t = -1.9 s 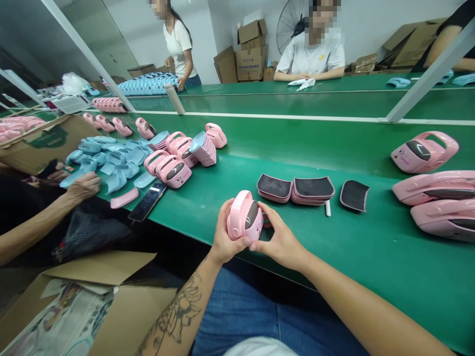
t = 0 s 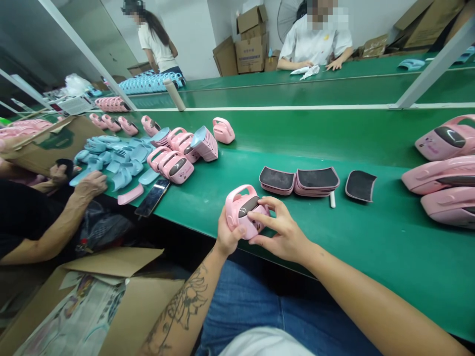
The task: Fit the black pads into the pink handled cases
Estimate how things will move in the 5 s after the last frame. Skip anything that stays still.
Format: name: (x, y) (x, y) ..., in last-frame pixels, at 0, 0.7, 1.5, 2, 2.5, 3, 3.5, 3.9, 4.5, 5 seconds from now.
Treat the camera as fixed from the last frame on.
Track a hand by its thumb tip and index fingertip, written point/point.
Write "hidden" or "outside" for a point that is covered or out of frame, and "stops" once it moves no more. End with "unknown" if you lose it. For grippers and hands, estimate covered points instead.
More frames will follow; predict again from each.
pink handled case: (245, 213) (246, 209) (252, 206) (255, 201) (252, 205) (247, 216) (248, 219) (248, 219) (254, 218) (255, 219)
left hand: (246, 228)/(240, 197) (250, 227)/(242, 196) (236, 210)/(248, 196) (251, 209)/(247, 192) (236, 207)/(241, 194) (221, 204)/(241, 197) (218, 206)/(243, 203) (216, 208)/(243, 203) stops
right hand: (251, 242)/(247, 217) (251, 236)/(249, 212) (266, 216)/(253, 213) (266, 209)/(259, 209) (257, 228)/(263, 195) (257, 239)/(259, 203) (255, 245)/(258, 204) (257, 241)/(258, 208) (258, 238)/(262, 200) (263, 232)/(266, 198)

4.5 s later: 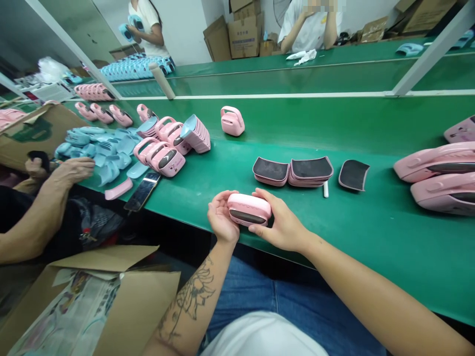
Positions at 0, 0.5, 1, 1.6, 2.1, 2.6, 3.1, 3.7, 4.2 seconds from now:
pink handled case: (249, 210) (249, 210) (249, 212) (279, 213) (314, 172) (355, 124) stops
pink handled case: (232, 121) (232, 121) (232, 121) (232, 121) (232, 121) (232, 121) (232, 121) (239, 112) (222, 189)
black pad with pink rim: (271, 170) (271, 170) (271, 170) (271, 170) (271, 170) (267, 155) (275, 172) (273, 177) (259, 193)
left hand: (209, 202)/(228, 194) (209, 203)/(228, 195) (205, 208)/(223, 199) (241, 148)/(242, 154) (254, 161)/(254, 163) (246, 149)/(247, 154) (238, 135)/(246, 143) (239, 109)/(235, 112) (224, 196)/(221, 176)
right hand: (251, 229)/(255, 191) (255, 223)/(259, 189) (261, 214)/(259, 195) (272, 205)/(277, 208) unknown

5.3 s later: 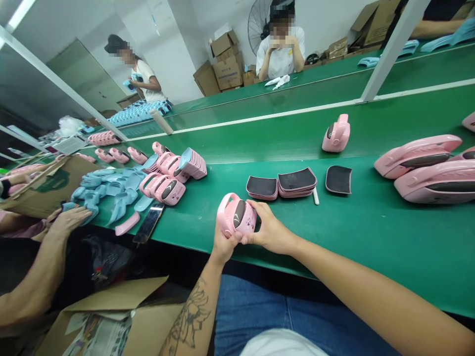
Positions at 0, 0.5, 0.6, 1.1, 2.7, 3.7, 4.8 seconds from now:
left hand: (242, 232)/(229, 202) (242, 233)/(228, 203) (240, 233)/(227, 203) (242, 232)/(229, 203) (241, 216)/(233, 196) (243, 212)/(242, 200) (225, 220)/(234, 208)
right hand: (239, 243)/(246, 200) (240, 246)/(245, 201) (241, 243)/(246, 201) (242, 240)/(245, 201) (245, 232)/(246, 193) (250, 230)/(241, 202) (245, 238)/(242, 205)

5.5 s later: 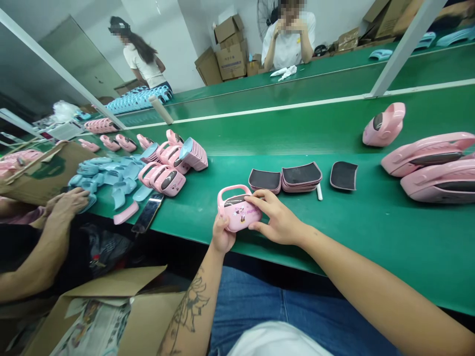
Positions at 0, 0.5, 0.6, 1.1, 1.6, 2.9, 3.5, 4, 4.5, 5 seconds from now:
pink handled case: (239, 210) (237, 209) (239, 208) (235, 209) (235, 209) (245, 206) (239, 221) (238, 222) (240, 224) (265, 222)
left hand: (227, 214)/(235, 201) (228, 214)/(234, 200) (229, 215)/(233, 197) (218, 218)/(231, 204) (220, 216)/(232, 204) (220, 201)/(231, 194) (248, 239)/(236, 203) (248, 235)/(237, 208) (247, 241)/(239, 209) (257, 245)/(249, 202)
right hand: (250, 226)/(244, 198) (248, 226)/(243, 199) (249, 224)/(243, 199) (244, 217)/(241, 217) (245, 218)/(239, 214) (250, 218)/(252, 191) (249, 231)/(244, 200) (247, 230)/(242, 204) (248, 238)/(243, 203) (284, 228)/(278, 201)

